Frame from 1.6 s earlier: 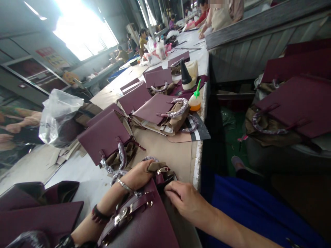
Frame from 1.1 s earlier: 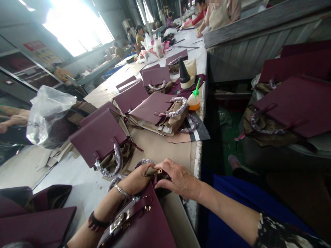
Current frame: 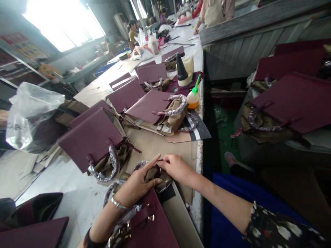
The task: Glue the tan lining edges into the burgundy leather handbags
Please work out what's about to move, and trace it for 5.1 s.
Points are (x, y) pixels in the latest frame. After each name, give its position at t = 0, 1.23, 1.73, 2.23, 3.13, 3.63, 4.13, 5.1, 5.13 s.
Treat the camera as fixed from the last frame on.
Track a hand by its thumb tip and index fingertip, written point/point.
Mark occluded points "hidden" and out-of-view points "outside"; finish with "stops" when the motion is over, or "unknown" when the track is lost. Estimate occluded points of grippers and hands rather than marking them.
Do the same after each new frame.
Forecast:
burgundy leather handbag with tan lining: (149, 222) (152, 203) (155, 192) (154, 185) (131, 154) (150, 184) (158, 207) (162, 209) (162, 209)
glue squeeze bottle with green nozzle: (193, 101) (193, 101) (193, 101) (193, 101) (193, 98) (219, 113) (218, 159) (204, 154) (205, 155)
left hand: (160, 179)/(158, 157) (164, 187)/(163, 173) (158, 178)/(160, 171) (170, 158)/(171, 156) (169, 158)/(171, 153) (170, 159)/(171, 152) stops
right hand: (158, 162)/(163, 168) (162, 178)/(167, 177) (167, 181)/(167, 176) unknown

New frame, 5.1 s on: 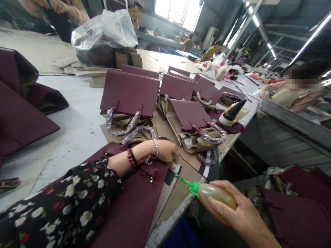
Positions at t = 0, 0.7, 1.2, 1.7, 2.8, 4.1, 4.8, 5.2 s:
burgundy leather handbag with tan lining: (136, 201) (135, 200) (135, 200) (135, 200) (131, 202) (131, 204) stops
glue squeeze bottle with green nozzle: (216, 200) (216, 200) (216, 198) (216, 200) (202, 241) (200, 236) outside (204, 240)
right hand: (212, 198)/(210, 189) (211, 192)/(208, 191) (212, 189)/(209, 189) (211, 190)/(208, 191) (204, 234)/(195, 226) (198, 229)/(194, 220) outside/(187, 242) (202, 232)/(198, 223)

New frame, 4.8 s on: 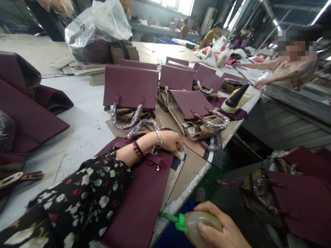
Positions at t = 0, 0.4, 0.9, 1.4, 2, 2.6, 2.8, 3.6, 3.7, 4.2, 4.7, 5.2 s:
burgundy leather handbag with tan lining: (141, 189) (141, 189) (140, 190) (129, 182) (130, 169) (129, 174) (130, 172) (138, 178) (135, 185) (120, 194) (108, 204) hidden
glue squeeze bottle with green nozzle: (202, 229) (210, 212) (201, 230) (209, 224) (210, 205) (200, 199) (207, 192) (201, 206) (200, 207) (195, 201) (193, 204) (190, 213)
left hand: (179, 158)/(181, 152) (178, 157)/(181, 153) (179, 157)/(181, 152) (174, 140)/(174, 138) (171, 125)/(172, 127) (172, 131)/(174, 133) (173, 129)/(174, 131) (171, 160)/(181, 151) (168, 165)/(181, 155) (169, 179)/(181, 164) (168, 191)/(178, 171) (154, 230)/(168, 194)
right hand: (201, 224)/(195, 217) (208, 206)/(204, 200) (200, 227)/(195, 220) (213, 220)/(201, 209) (209, 197)/(202, 190) (199, 194)/(196, 186) (204, 187)/(200, 179) (198, 201)/(194, 193) (197, 202)/(193, 194) (192, 197)/(190, 188) (190, 200)/(188, 191) (187, 208)/(185, 197)

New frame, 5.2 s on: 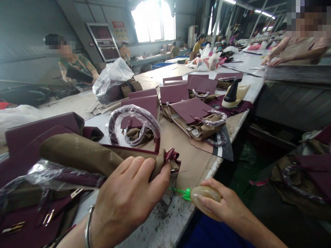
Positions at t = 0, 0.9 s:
burgundy leather handbag with tan lining: (129, 183) (102, 203)
left hand: (162, 176)/(169, 165) (146, 212)/(160, 189)

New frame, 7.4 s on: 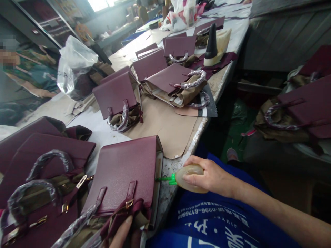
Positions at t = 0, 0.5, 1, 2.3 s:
burgundy leather handbag with tan lining: hidden hidden (126, 187) (112, 167)
glue squeeze bottle with green nozzle: (190, 178) (192, 191) (192, 210) (216, 167)
right hand: (187, 179)/(185, 172) (189, 192)/(187, 185) (190, 211)/(187, 203) (216, 159)/(206, 154)

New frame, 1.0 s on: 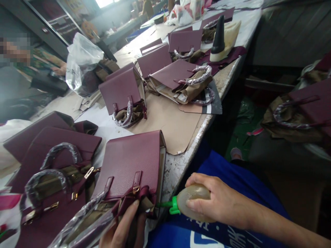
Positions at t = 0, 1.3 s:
burgundy leather handbag with tan lining: (130, 178) (118, 157)
glue squeeze bottle with green nozzle: (193, 203) (219, 162)
left hand: (134, 208)/(133, 203) (136, 148)/(137, 137)
right hand: (191, 203)/(189, 196) (220, 155)/(209, 151)

